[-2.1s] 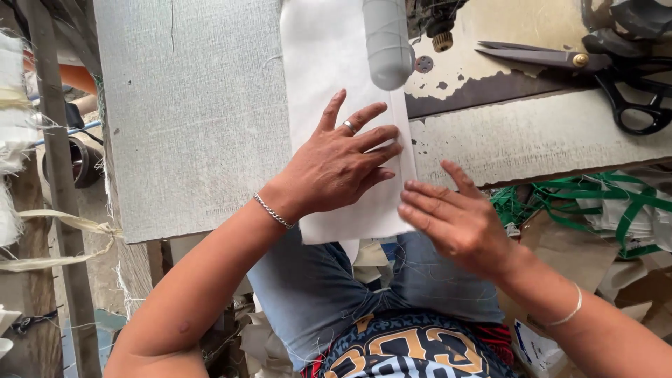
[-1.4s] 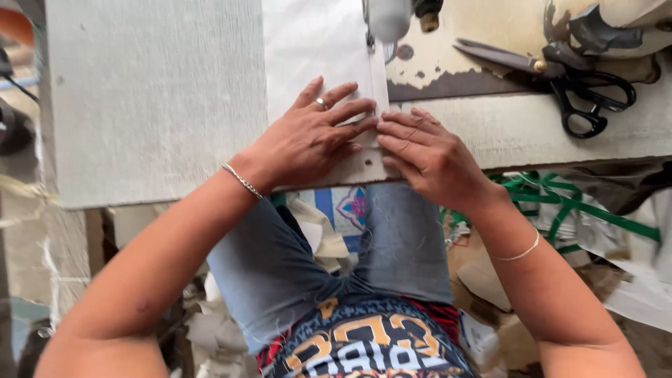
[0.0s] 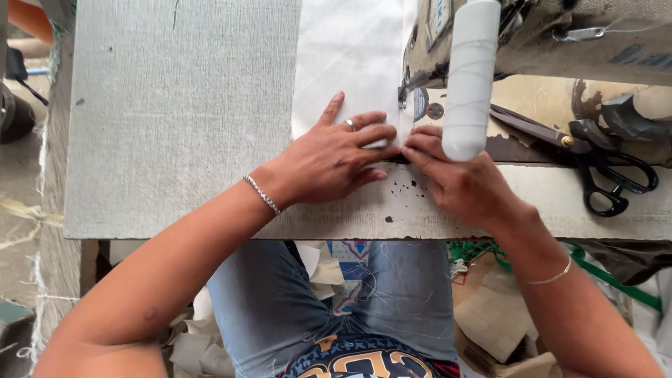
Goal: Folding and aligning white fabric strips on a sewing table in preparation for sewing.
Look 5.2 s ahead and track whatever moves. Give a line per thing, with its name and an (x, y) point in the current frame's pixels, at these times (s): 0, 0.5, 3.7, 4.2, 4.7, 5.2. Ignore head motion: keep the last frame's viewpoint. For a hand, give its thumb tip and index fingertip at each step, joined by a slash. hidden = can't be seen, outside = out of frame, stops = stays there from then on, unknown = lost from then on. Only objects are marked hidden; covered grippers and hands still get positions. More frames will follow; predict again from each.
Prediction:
white fabric panel with rounded corner: (352, 61) (353, 36) (327, 26) stops
left hand: (387, 176)/(399, 150) (381, 151)/(386, 105) unknown
right hand: (416, 161)/(404, 153) (422, 131)/(410, 114) (429, 128)/(428, 102) (436, 121)/(435, 96) (440, 104)/(439, 82) (433, 114)/(432, 94)

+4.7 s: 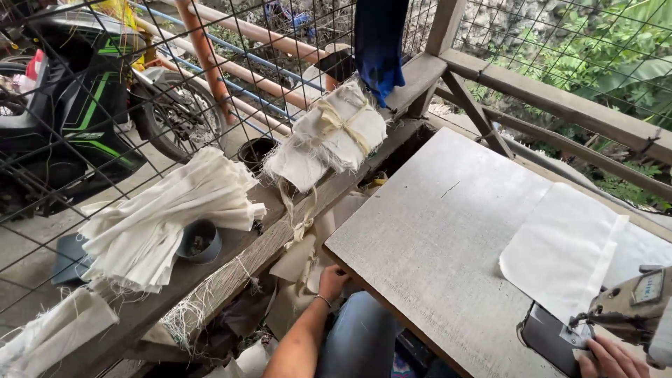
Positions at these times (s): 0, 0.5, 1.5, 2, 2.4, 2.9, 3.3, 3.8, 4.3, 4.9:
white fabric panel with loose thread: hidden (309, 265) (337, 343) (457, 197) (448, 251) (460, 266) (459, 269) (453, 262) stops
left hand: (352, 273)/(352, 271) (328, 254)/(323, 250) (337, 265)/(331, 265) (425, 142)/(420, 144) (375, 250)/(379, 250) (382, 256)/(385, 253) (365, 248)/(378, 243) (304, 274)/(307, 278) (329, 356)/(330, 360) (490, 339)/(491, 324)
right hand: (585, 351)/(590, 334) (583, 350)/(588, 335) (424, 354)/(421, 356) (544, 192)/(540, 191) (496, 319)/(491, 303) (501, 339)/(492, 318) (510, 339)/(500, 316) (506, 336)/(495, 316) (508, 333)/(496, 313) (512, 338)/(506, 316)

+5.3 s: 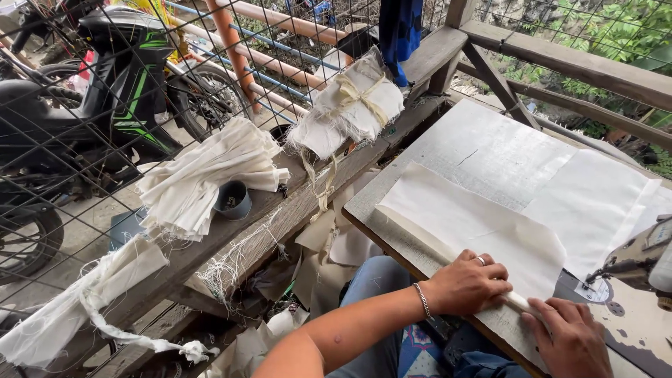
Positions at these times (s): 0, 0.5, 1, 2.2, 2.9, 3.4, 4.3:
white fabric panel with loose thread: (472, 229) (473, 229) (469, 233) (475, 233) (474, 231) (444, 264) (510, 311)
left hand: (506, 301)/(503, 291) (496, 291)/(496, 294) (494, 296)/(499, 295) (500, 287)/(503, 288) (501, 281)/(500, 282) (500, 310)/(506, 312) (551, 333)/(572, 323)
right hand: (527, 319)/(531, 300) (525, 315)/(530, 302) (528, 323)/(529, 310) (549, 315)/(549, 325) (550, 305)/(551, 321) (553, 297)/(576, 323) (575, 326)/(578, 309)

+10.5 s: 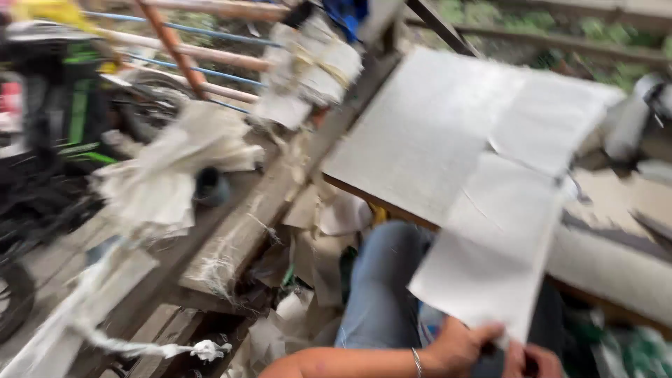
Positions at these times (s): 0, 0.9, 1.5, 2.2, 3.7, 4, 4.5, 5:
white fabric panel with loose thread: (496, 244) (497, 239) (487, 240) (506, 243) (515, 228) (518, 202) (528, 189) (534, 187)
left hand: (503, 328)/(495, 321) (503, 341)/(500, 337) (492, 341)/(486, 338) (568, 227)/(588, 207) (516, 244)/(550, 241) (523, 217)/(548, 216) (520, 262)/(549, 252) (522, 282)/(544, 284)
right hand: (517, 343)/(521, 349) (512, 344)/(510, 351) (545, 338)/(537, 321) (522, 341)/(513, 327) (552, 330)/(528, 313) (545, 283)/(536, 274) (548, 277)/(545, 273) (545, 278)/(546, 271)

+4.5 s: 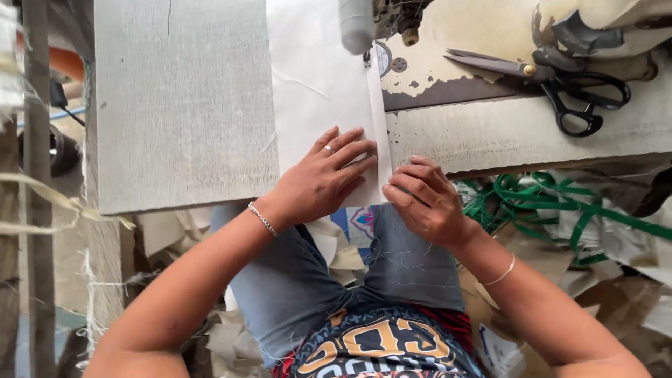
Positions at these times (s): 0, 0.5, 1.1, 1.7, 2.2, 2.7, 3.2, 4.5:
white fabric panel with loose thread: (327, 97) (327, 96) (327, 100) (328, 102) (331, 98) (322, 48) (314, 63) (313, 6)
left hand: (363, 180)/(381, 158) (368, 210)/(387, 202) (371, 219)/(386, 186) (373, 219)/(387, 167) (370, 234)/(388, 184) (361, 177)/(377, 132) (363, 192)/(377, 147) (361, 127)/(364, 89)
right hand: (388, 191)/(383, 190) (385, 195)/(382, 190) (389, 196)/(385, 196) (390, 202)/(381, 196) (394, 203)/(387, 195) (380, 139)/(374, 138) (396, 154)/(378, 145) (382, 91)/(377, 93)

